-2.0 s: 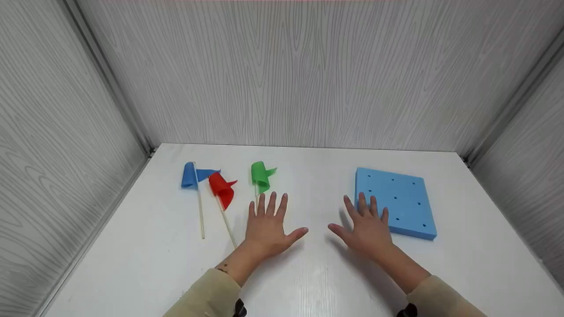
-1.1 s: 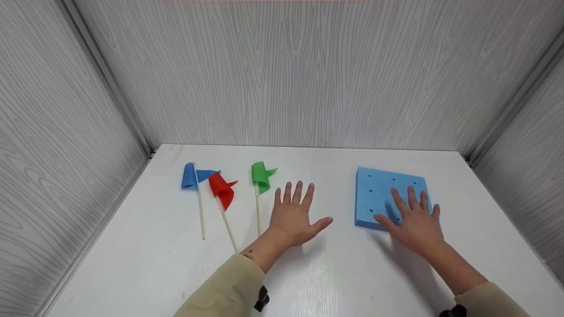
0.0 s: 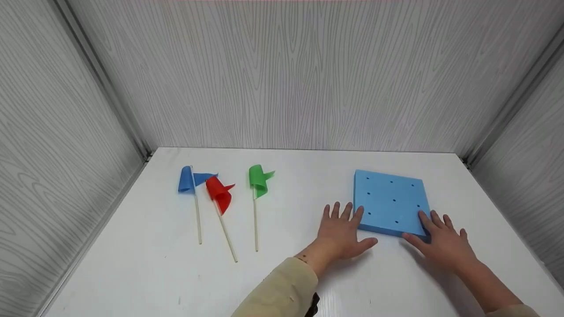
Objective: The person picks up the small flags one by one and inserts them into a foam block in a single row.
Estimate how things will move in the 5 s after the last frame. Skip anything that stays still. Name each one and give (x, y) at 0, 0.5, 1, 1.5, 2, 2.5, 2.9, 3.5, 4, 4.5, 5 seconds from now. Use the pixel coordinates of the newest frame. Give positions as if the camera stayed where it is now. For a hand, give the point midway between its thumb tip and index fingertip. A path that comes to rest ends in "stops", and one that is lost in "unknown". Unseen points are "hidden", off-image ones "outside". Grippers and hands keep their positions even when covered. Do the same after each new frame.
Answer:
blue foam block with holes: (393, 202) (386, 202) (380, 203) (354, 202) (331, 204) (322, 206) stops

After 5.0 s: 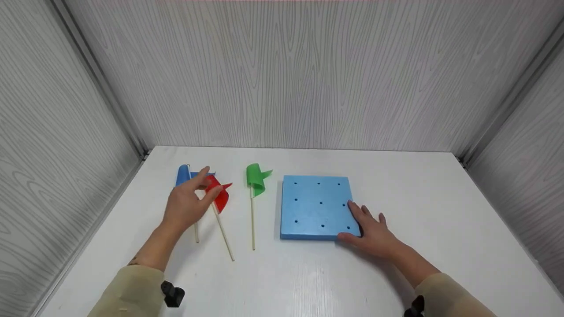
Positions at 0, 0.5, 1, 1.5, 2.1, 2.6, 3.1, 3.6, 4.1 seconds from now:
small blue flag: (187, 178) (187, 178) (190, 184) (189, 184) (186, 183) (184, 185) (193, 182) (197, 156) (240, 131)
left hand: (212, 175) (192, 192) (195, 197) (196, 202) (195, 206) (189, 208) (182, 203) (184, 185) (224, 164)

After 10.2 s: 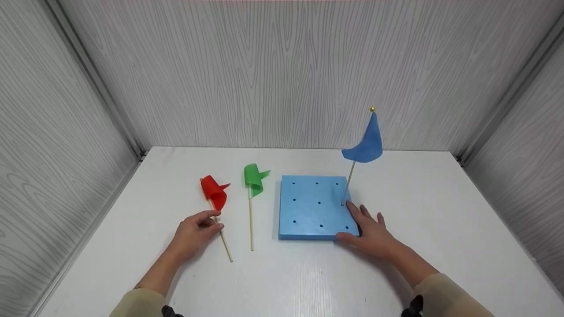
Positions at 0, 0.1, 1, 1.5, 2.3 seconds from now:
small red flag: (212, 197) (212, 197) (209, 193) (209, 190) (206, 181)
left hand: (218, 216) (219, 216) (209, 215) (202, 210) (199, 198)

